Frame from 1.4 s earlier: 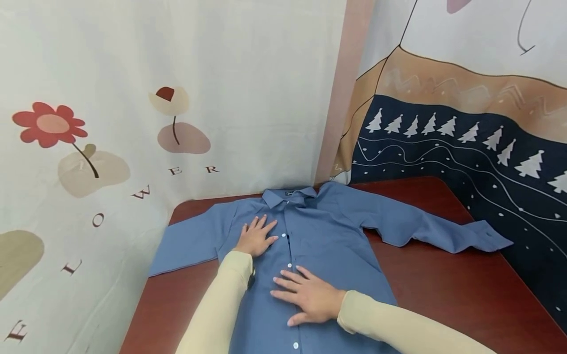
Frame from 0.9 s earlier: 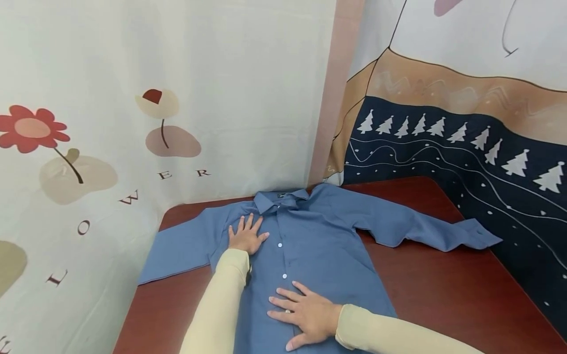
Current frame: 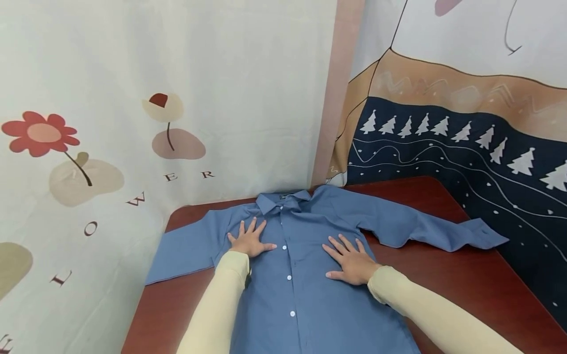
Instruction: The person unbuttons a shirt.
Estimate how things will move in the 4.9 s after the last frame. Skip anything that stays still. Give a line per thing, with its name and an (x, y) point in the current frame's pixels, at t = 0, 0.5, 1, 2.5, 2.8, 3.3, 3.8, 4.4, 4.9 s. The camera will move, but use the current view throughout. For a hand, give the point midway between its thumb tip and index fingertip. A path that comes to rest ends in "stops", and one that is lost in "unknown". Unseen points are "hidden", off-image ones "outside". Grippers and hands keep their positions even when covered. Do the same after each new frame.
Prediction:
right hand: (317, 261) (317, 236) (334, 216) (335, 274) (319, 250) (319, 240) (322, 247) (343, 222) (389, 226)

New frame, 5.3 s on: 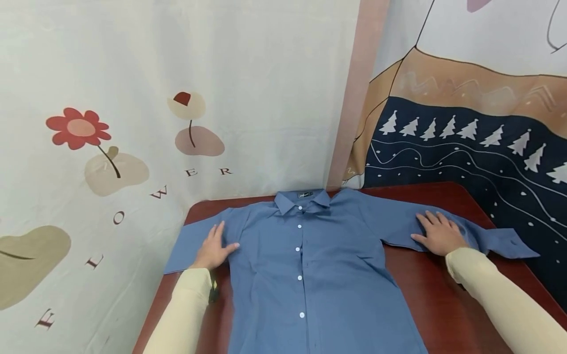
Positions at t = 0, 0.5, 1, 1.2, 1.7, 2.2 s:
left hand: (223, 235) (212, 244) (205, 251) (210, 246) (288, 238) (308, 237)
right hand: (407, 227) (391, 235) (397, 233) (395, 231) (323, 293) unknown

